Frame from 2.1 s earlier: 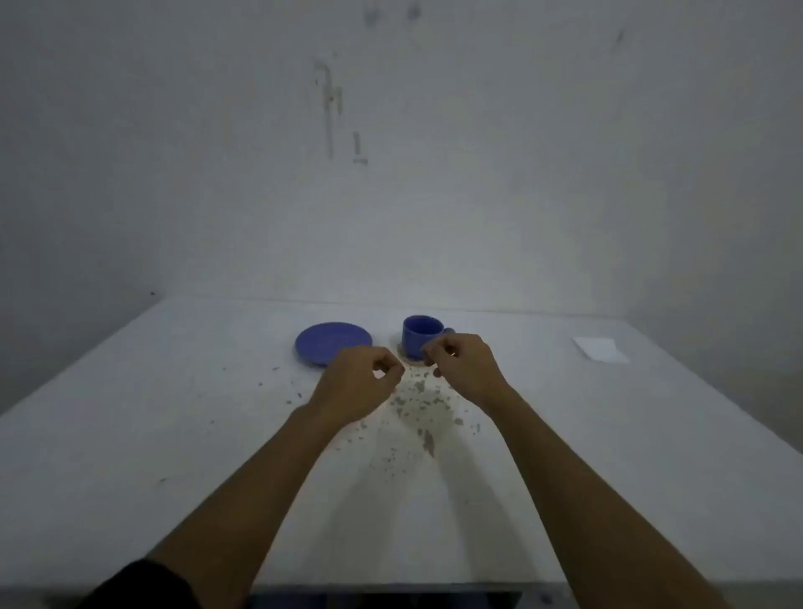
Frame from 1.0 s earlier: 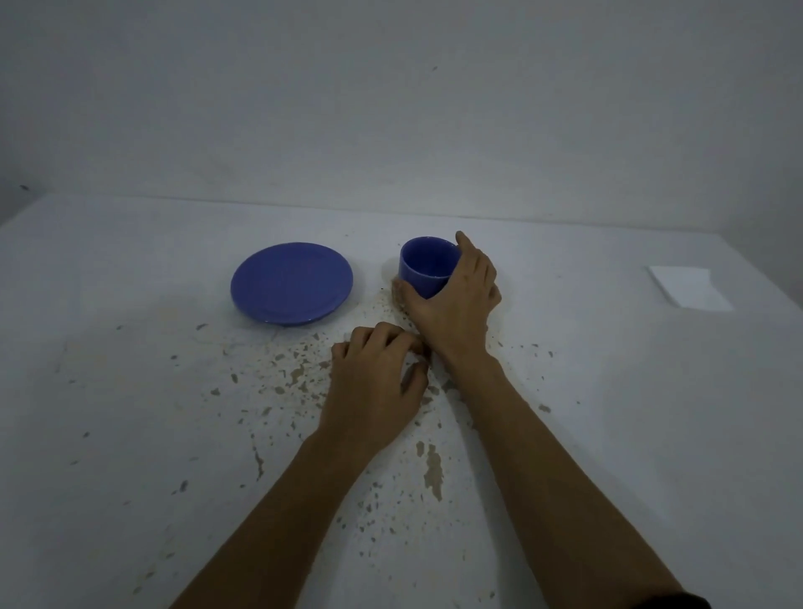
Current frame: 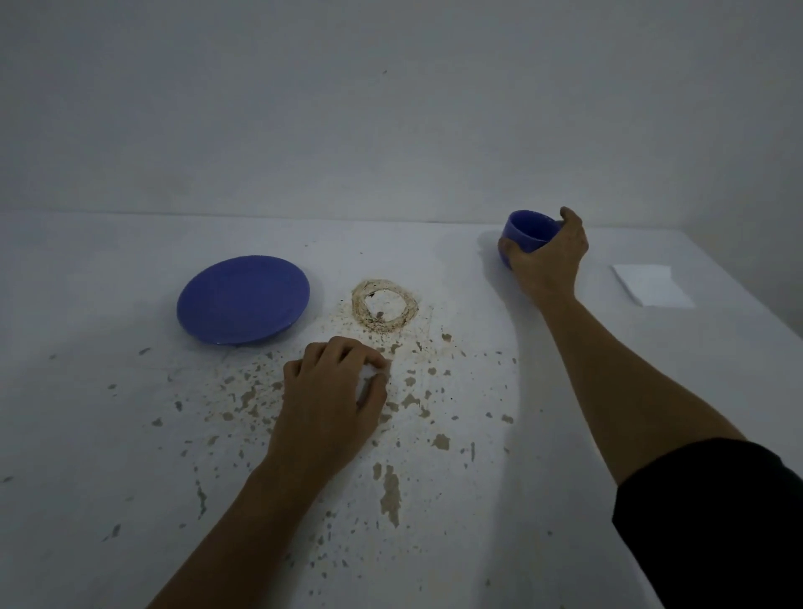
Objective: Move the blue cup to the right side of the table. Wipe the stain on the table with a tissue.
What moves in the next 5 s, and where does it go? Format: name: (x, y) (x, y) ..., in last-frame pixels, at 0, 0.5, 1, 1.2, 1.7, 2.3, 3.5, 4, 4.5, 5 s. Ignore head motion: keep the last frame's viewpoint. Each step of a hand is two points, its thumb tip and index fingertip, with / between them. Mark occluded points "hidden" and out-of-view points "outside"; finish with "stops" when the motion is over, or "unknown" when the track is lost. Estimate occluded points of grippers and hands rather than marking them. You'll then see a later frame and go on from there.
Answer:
white tissue: (652, 285) (652, 285) (652, 285) (652, 285) (646, 285) (574, 297) (376, 407) (380, 388) (455, 271) (429, 329)
left hand: (377, 374)/(379, 364) (377, 374)/(379, 366) (436, 361)/(431, 361) (489, 363)/(481, 365) (590, 381)/(580, 377) (575, 356)/(577, 357) (308, 375)/(323, 396) (331, 344)/(339, 347) (364, 378)/(363, 367) (363, 375)/(366, 376)
right hand: (502, 241)/(563, 211) (511, 246)/(560, 217) (464, 350)/(466, 352) (502, 365)/(497, 368) (643, 310)/(668, 293) (610, 307)/(599, 305) (408, 341)/(415, 358) (393, 383)/(384, 372) (439, 300)/(443, 261) (390, 345)/(413, 324)

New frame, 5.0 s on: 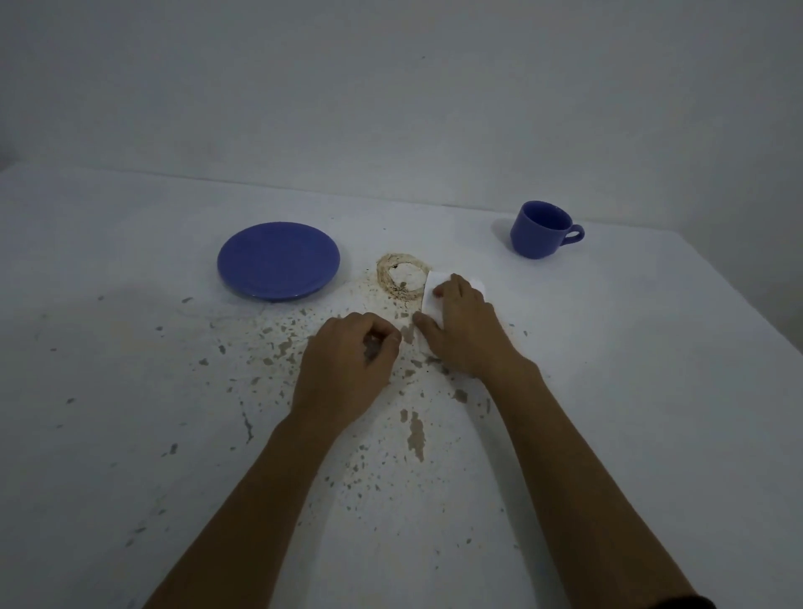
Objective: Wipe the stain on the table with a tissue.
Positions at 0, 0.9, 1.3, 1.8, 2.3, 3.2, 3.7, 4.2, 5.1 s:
white tissue: (447, 301) (446, 294) (449, 292) (442, 284) (435, 294) (431, 297) (437, 315) (440, 317) (410, 282)
right hand: (415, 310)/(435, 295) (421, 312)/(423, 282) (417, 306)/(423, 282) (418, 299)/(417, 277) (417, 315)/(413, 288) (418, 315)/(412, 290) (439, 307)/(420, 295) (452, 300)/(432, 303) (420, 305)/(404, 291)

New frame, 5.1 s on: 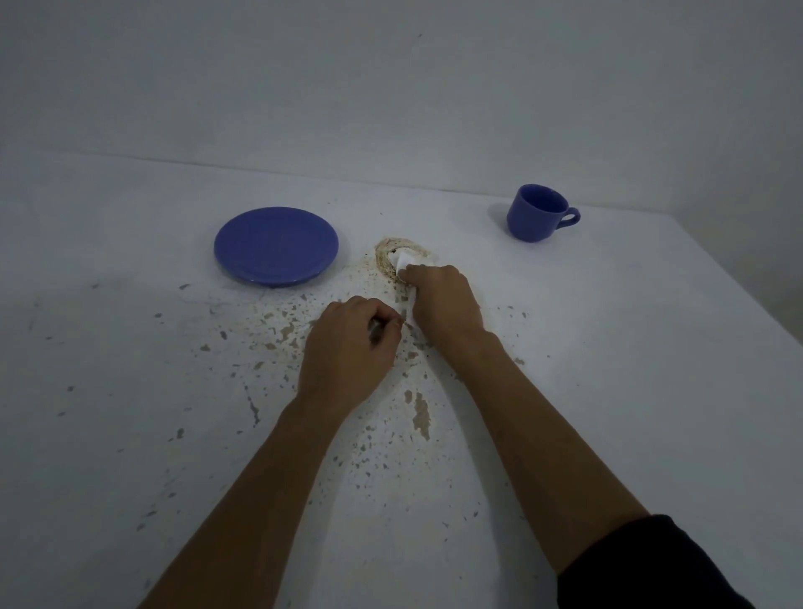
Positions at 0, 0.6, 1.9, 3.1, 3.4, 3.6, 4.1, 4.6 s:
white tissue: (412, 265) (413, 273) (410, 268) (420, 283) (395, 273) (412, 263) (403, 270) (398, 278)
right hand: (421, 288)/(404, 275) (417, 309)/(402, 289) (424, 279)/(419, 234) (438, 260)/(428, 266) (409, 257)/(401, 261) (426, 263)/(416, 253) (416, 260)/(407, 256) (406, 274)/(392, 258)

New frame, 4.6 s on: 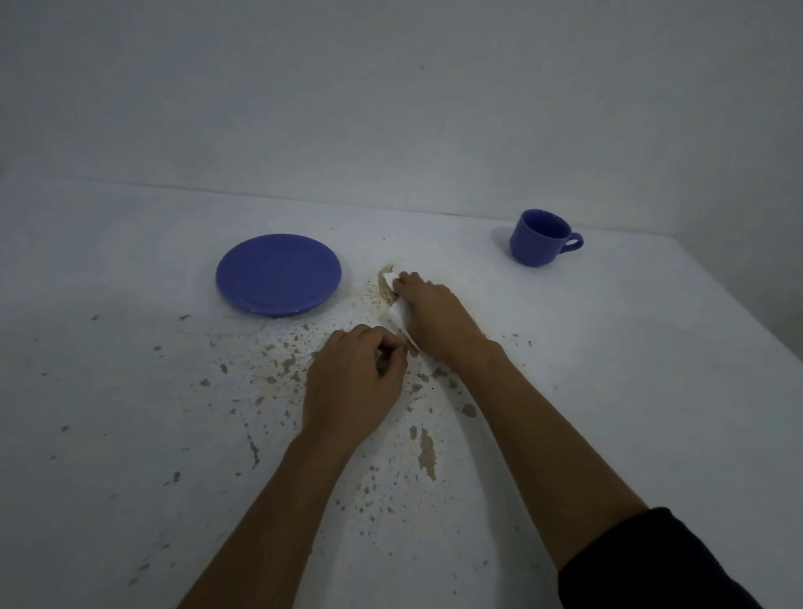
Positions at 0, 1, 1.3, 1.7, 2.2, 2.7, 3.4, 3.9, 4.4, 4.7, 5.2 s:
white tissue: (401, 305) (389, 272) (395, 263) (389, 261) (384, 263) (379, 277) (386, 280) (418, 291) (431, 300) (434, 299) (409, 274)
right hand: (410, 302)/(396, 284) (413, 303)/(395, 279) (417, 297)/(400, 269) (413, 295)/(391, 262) (412, 301)/(387, 277) (415, 311)/(385, 279) (424, 313)/(392, 275) (420, 284)/(409, 274) (436, 296)/(420, 283) (446, 312)/(434, 289) (424, 271)/(424, 276)

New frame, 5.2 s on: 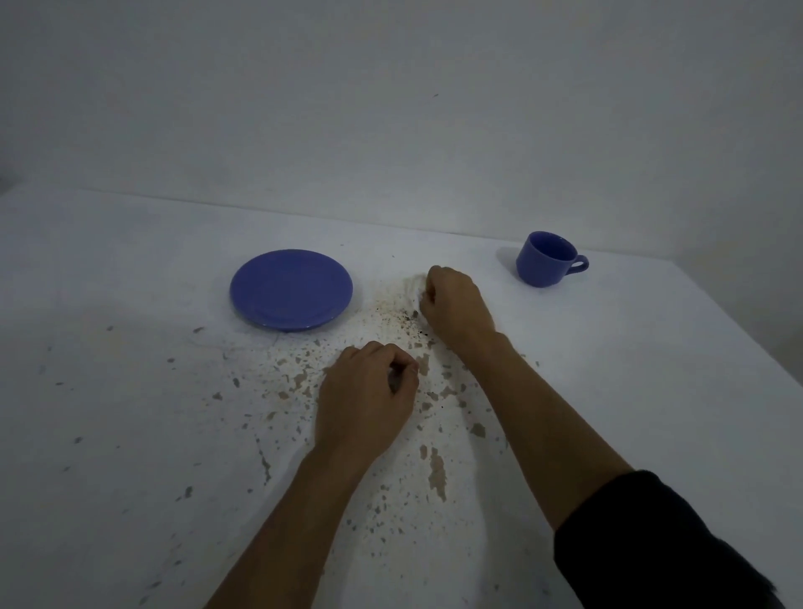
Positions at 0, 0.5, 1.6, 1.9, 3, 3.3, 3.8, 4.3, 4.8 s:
white tissue: (419, 291) (397, 317) (395, 297) (419, 327) (393, 307) (391, 286) (490, 319) (608, 413) outside
left hand: (410, 364)/(411, 368) (411, 366)/(410, 369) (411, 364)/(412, 367) (412, 364)/(412, 366) (390, 349)/(392, 358) (393, 349)/(396, 358) (404, 353)/(405, 360) (511, 458)/(515, 451) outside
right hand: (434, 289)/(433, 294) (409, 322)/(400, 308) (406, 295)/(396, 290) (429, 325)/(413, 320) (403, 315)/(411, 311) (401, 295)/(408, 295) (491, 316)/(478, 314) (594, 417)/(588, 405) outside

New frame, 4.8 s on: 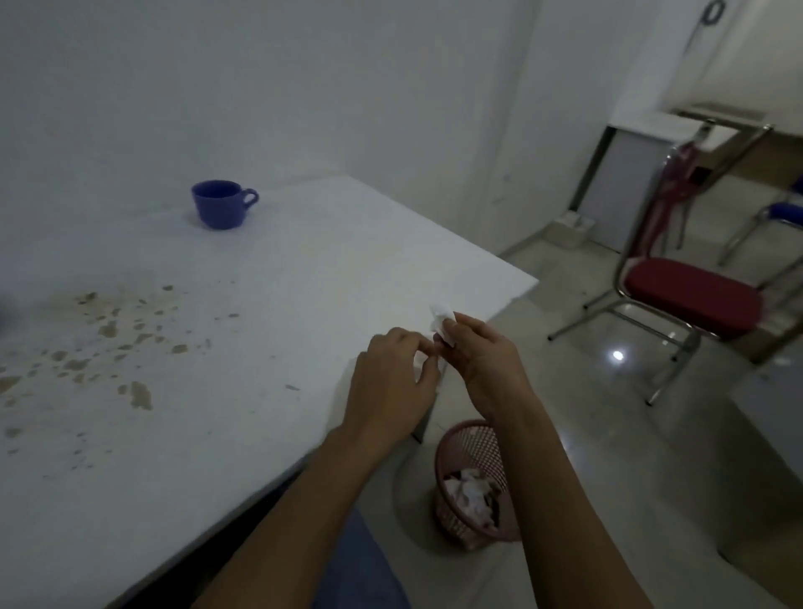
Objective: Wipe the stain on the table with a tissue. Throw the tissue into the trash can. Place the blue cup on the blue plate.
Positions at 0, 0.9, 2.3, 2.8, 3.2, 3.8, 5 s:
white tissue: (442, 324) (483, 489) hidden hidden hidden hidden hidden
blue plate: outside outside outside outside (31, 282) (101, 281) (81, 269)
left hand: (434, 355)/(434, 348) (450, 405)/(445, 356) outside outside outside (48, 303)/(34, 290) (128, 346)/(135, 351)
right hand: (447, 325)/(443, 316) (519, 400)/(514, 396) outside outside outside outside (246, 194)/(253, 193)

